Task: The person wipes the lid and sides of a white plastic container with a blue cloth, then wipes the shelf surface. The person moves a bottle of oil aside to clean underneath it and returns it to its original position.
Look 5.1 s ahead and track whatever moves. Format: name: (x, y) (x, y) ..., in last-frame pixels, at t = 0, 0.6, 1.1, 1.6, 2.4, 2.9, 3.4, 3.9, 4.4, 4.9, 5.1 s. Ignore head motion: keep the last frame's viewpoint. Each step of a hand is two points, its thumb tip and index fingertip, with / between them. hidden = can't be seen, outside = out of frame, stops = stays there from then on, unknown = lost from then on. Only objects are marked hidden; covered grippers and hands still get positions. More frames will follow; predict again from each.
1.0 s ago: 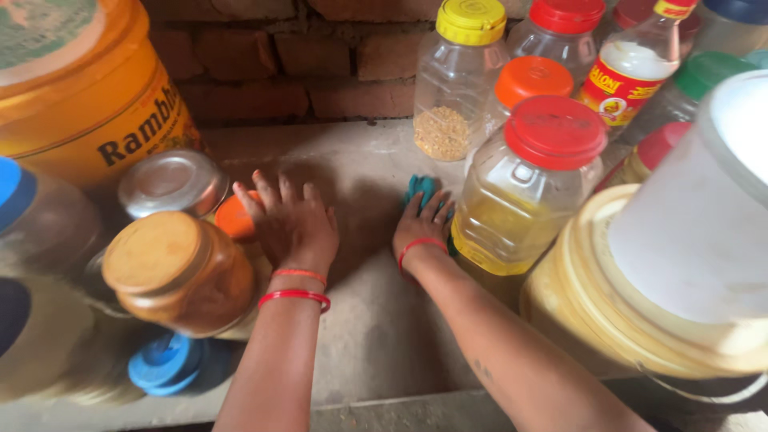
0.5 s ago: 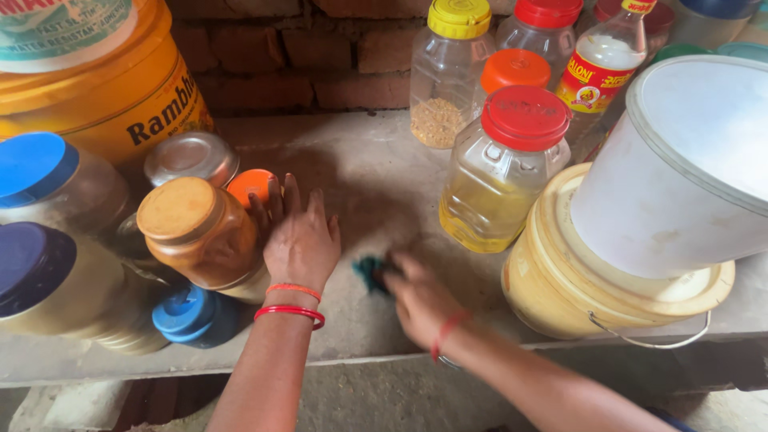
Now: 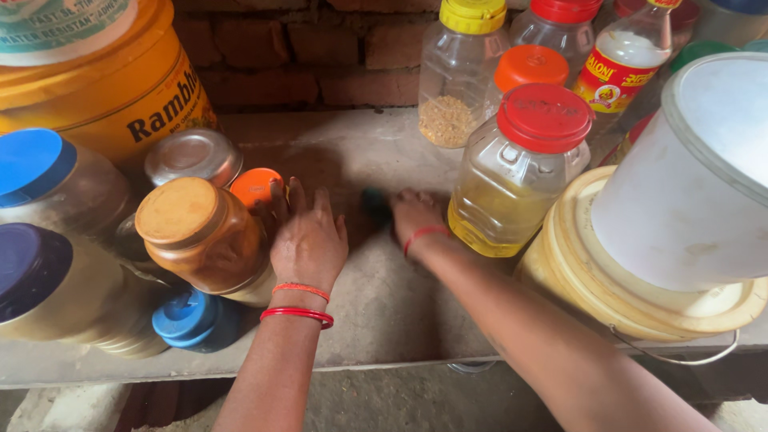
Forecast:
teal cloth: (377, 202) (373, 191) (372, 231) (400, 221) (373, 279) (364, 243) (405, 286) (353, 388) (413, 290) (408, 236) (417, 264)
left hand: (340, 220)/(319, 199) (331, 209)/(308, 191) (333, 210)/(311, 190) (335, 215)/(312, 189) (352, 231)/(328, 214) (342, 243)/(314, 235) (334, 254)/(307, 251) (338, 260)/(308, 257) (342, 264)/(309, 260) stops
right hand: (398, 222)/(387, 203) (385, 223)/(368, 198) (396, 232)/(379, 223) (418, 248)/(403, 224) (386, 295)/(364, 279) (383, 261)/(360, 242) (429, 300)/(402, 284) (387, 384)/(359, 361) (430, 318)/(408, 296) (426, 244)/(400, 232) (439, 287)/(414, 267)

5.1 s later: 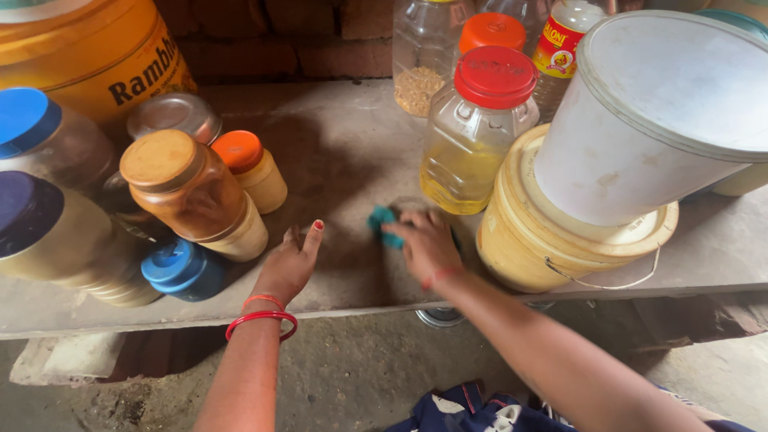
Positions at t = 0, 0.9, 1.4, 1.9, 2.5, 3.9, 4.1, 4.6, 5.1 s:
teal cloth: (386, 226) (322, 184) (320, 350) (326, 331) (350, 232) (429, 244) stops
white Bluecoat Marine bucket: (38, 8) (38, 8) (38, 8) (38, 8) (38, 8) (38, 8) (38, 8) outside outside
left hand: (318, 225)/(289, 227) (316, 229)/(286, 218) (295, 231)/(285, 231) (280, 251)/(303, 256) (270, 211)/(278, 206) outside outside outside outside
right hand: (408, 247)/(385, 229) (340, 211)/(339, 198) (342, 341)/(321, 344) (354, 325)/(330, 312) (371, 250)/(356, 226) (226, 63)/outside outside outside outside

